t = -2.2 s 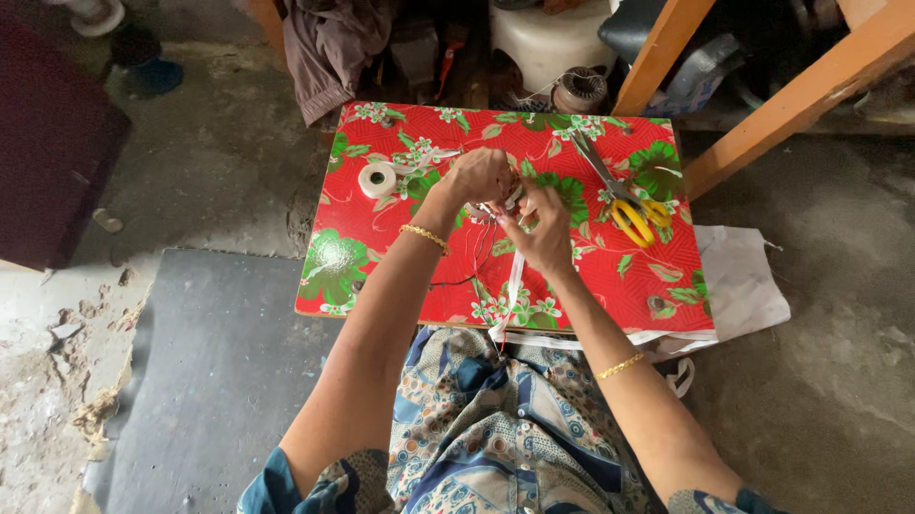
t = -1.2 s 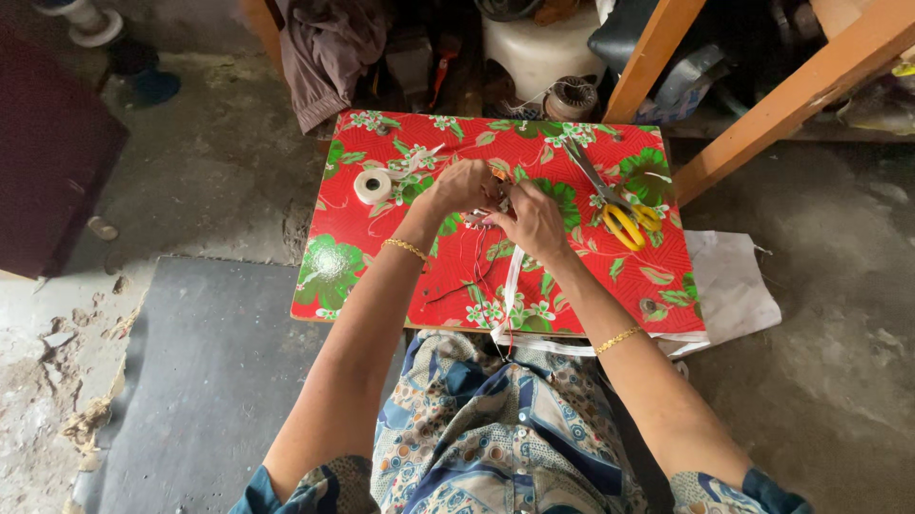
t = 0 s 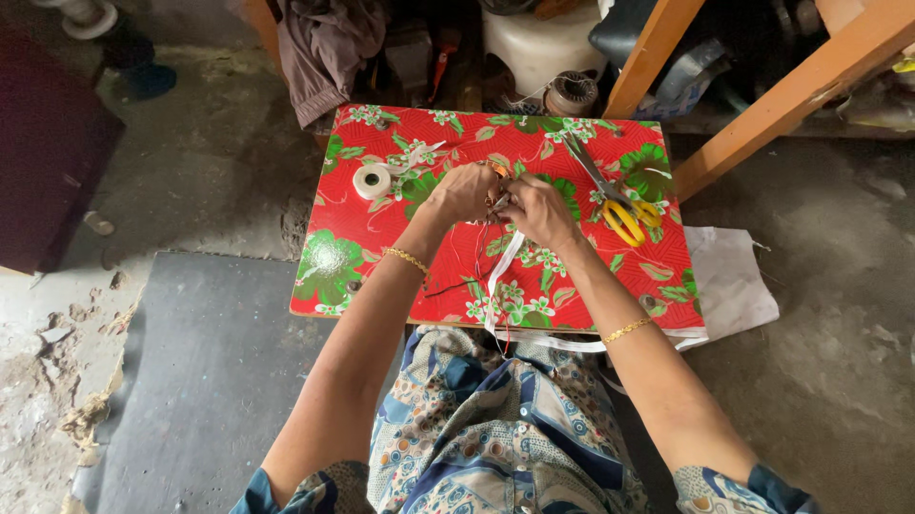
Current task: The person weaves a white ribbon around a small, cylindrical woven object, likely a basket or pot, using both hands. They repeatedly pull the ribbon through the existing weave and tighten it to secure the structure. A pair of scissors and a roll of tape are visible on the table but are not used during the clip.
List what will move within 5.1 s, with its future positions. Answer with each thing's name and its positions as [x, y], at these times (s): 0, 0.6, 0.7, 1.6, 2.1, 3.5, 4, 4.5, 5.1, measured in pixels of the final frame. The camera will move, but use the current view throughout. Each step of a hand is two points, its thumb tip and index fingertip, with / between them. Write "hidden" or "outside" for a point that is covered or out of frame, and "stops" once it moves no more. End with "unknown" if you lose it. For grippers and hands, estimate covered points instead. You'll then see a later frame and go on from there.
long white ribbon: [502, 266] [503, 266] [505, 267] [508, 262] [527, 262] [530, 267] [533, 267] [525, 265] [517, 266]
left hand: [487, 206]/[492, 196] [486, 215]/[496, 199] [481, 216]/[496, 198] [488, 207]/[472, 172] [466, 195]/[473, 203] [466, 194]/[475, 202] [487, 220]/[490, 217] [476, 226]/[481, 223] [472, 235]/[482, 226]
right hand: [501, 211]/[503, 189] [512, 202]/[512, 192] stops

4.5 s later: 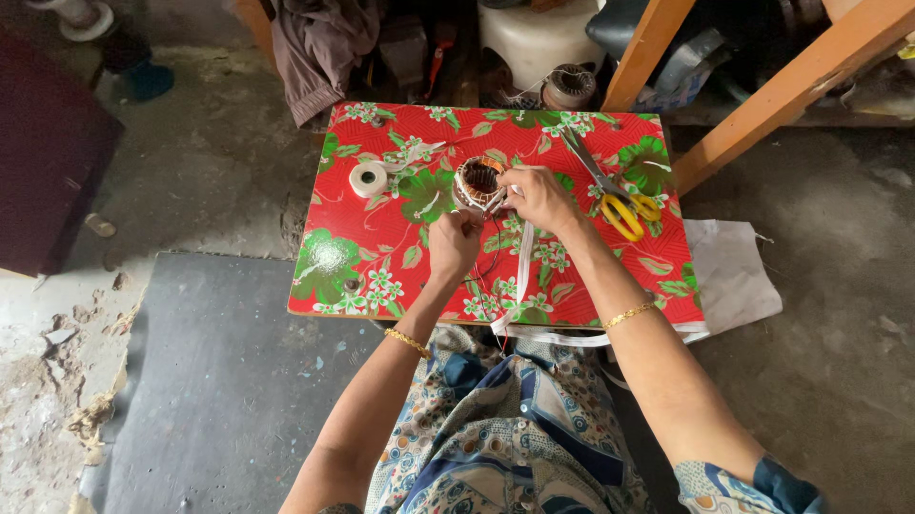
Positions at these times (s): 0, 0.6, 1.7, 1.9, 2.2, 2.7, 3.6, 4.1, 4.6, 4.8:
long white ribbon: [523, 264] [515, 265] [514, 267] [511, 265] [516, 266] [517, 273] [514, 291] stops
left hand: [473, 226]/[478, 224] [469, 235]/[480, 226] [505, 217]/[489, 190] [495, 198]/[481, 190] [486, 192]/[479, 191] [497, 208]/[479, 187] [491, 211]/[480, 190] [484, 203]/[480, 190] stops
right hand: [507, 194]/[499, 181] [503, 199]/[499, 183] [505, 200]/[497, 182] [502, 193]/[497, 182] [500, 204]/[495, 188] [508, 208]/[515, 194] [502, 225]/[502, 226] [495, 216]/[495, 219] stops

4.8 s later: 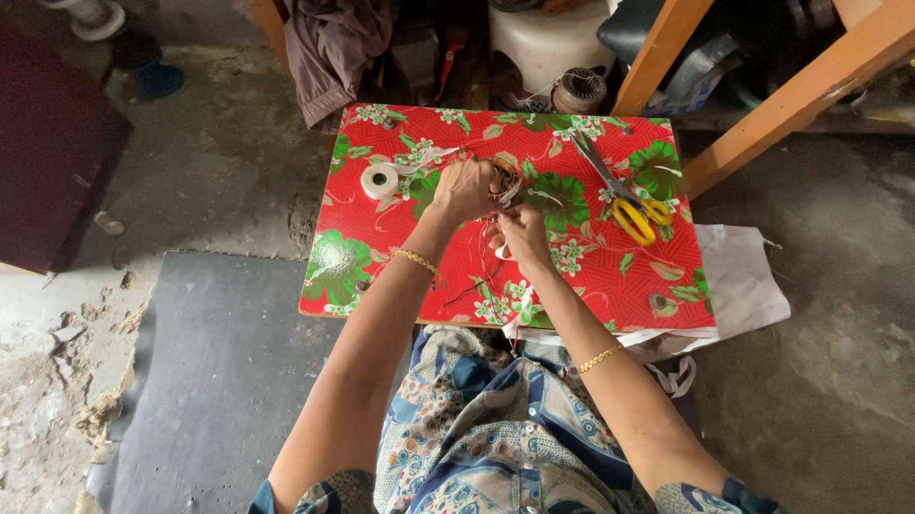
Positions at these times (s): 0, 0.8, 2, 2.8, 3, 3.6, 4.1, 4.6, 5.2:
long white ribbon: [525, 296] [527, 309] [531, 306] [535, 274] [536, 274] [530, 271] [533, 263] [513, 263] [542, 155]
left hand: [496, 202]/[490, 188] [496, 181]/[491, 177] [499, 167]/[494, 170] [490, 173]/[481, 153] [488, 163]/[474, 151] [485, 171]/[479, 163] [465, 173]/[462, 150] [477, 199]/[461, 167] [476, 193]/[457, 165]
right hand: [503, 214]/[501, 218] [505, 217]/[506, 214] [503, 215]/[499, 219] [519, 211]/[516, 207] [515, 215]/[515, 212] [501, 182]/[499, 168] [498, 177]/[497, 176] [495, 176]/[501, 176] outside/[737, 17]

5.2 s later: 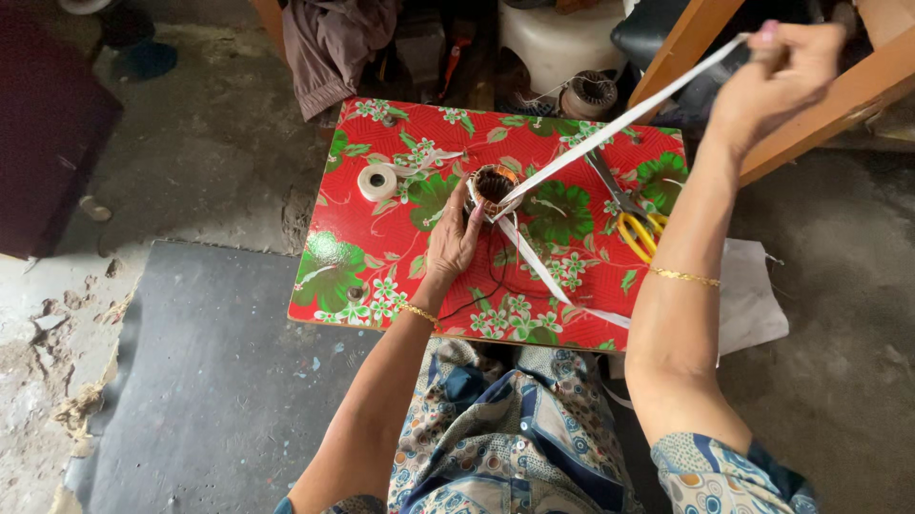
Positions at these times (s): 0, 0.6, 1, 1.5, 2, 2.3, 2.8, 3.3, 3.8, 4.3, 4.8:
long white ribbon: [550, 170] [526, 254] [524, 162] [542, 189] [509, 188] [555, 166] [512, 197] [527, 169] [510, 183] [601, 185] [561, 167]
right hand: [760, 22]/[764, 40] [505, 199]/[497, 193] [566, 106]/[569, 115] [546, 141]/[552, 128] [520, 160]/[519, 166] [658, 88]/[664, 95] [503, 200]/[502, 187] [564, 125]/[569, 116] [513, 158]/[518, 165] [504, 191]/[502, 181] [605, 113]/[613, 122]

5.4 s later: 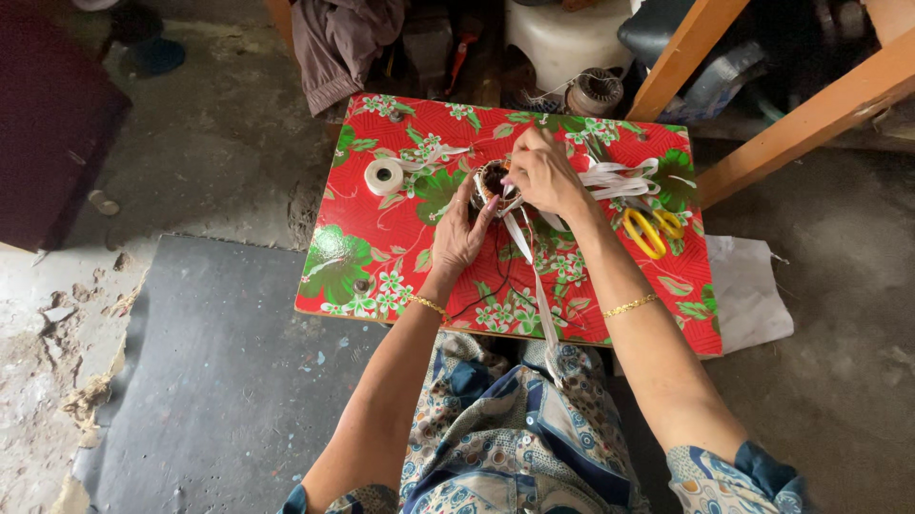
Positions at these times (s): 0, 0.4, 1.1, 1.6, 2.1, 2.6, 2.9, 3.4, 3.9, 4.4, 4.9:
long white ribbon: [608, 180] [553, 164] [620, 183] [593, 185] [597, 182] [609, 180] [612, 179] [617, 184] [595, 187] stops
left hand: [495, 203]/[472, 171] [495, 202]/[471, 170] [498, 201]/[473, 169] [493, 198]/[470, 166] [494, 199]/[470, 165] [493, 201]/[470, 169] [495, 200]/[472, 168] [494, 200]/[471, 169] [495, 200]/[471, 168] [510, 217]/[464, 194] [530, 226]/[524, 226]
right hand: [512, 173]/[520, 173] [567, 137]/[576, 128] [548, 149]/[556, 153] [518, 228]/[523, 214] [523, 226]/[525, 217] [514, 180]/[503, 164] [513, 170]/[509, 163] [534, 150]/[538, 130] [511, 237]/[509, 223] [521, 220]/[524, 218] [528, 210]/[530, 209]

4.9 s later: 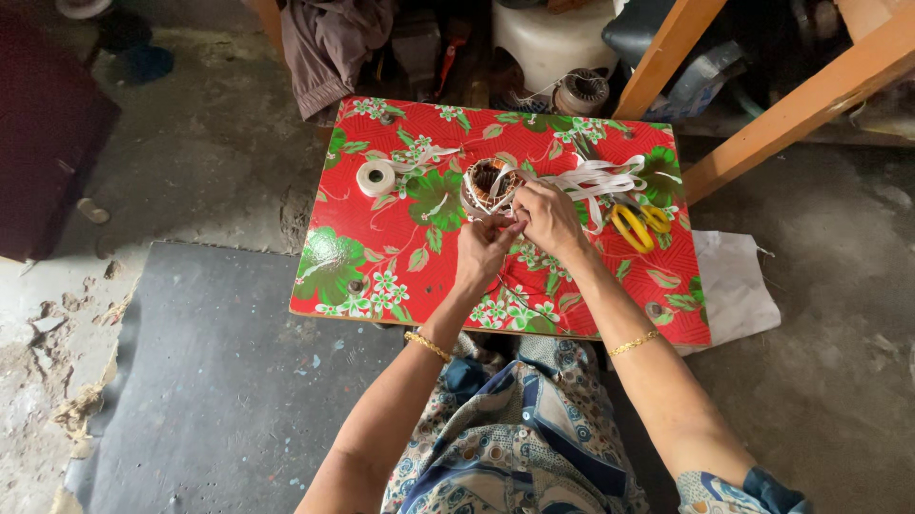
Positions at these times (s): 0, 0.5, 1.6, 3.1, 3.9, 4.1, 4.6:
left hand: [522, 223]/[516, 223] [485, 211]/[486, 207] [487, 184]/[482, 166] [498, 183]/[498, 179] stops
right hand: [519, 208]/[522, 206] [517, 207]/[518, 204] [501, 204]/[506, 173] [508, 207]/[517, 172] [513, 200]/[514, 191] [514, 197]/[515, 186] [511, 196]/[519, 181]

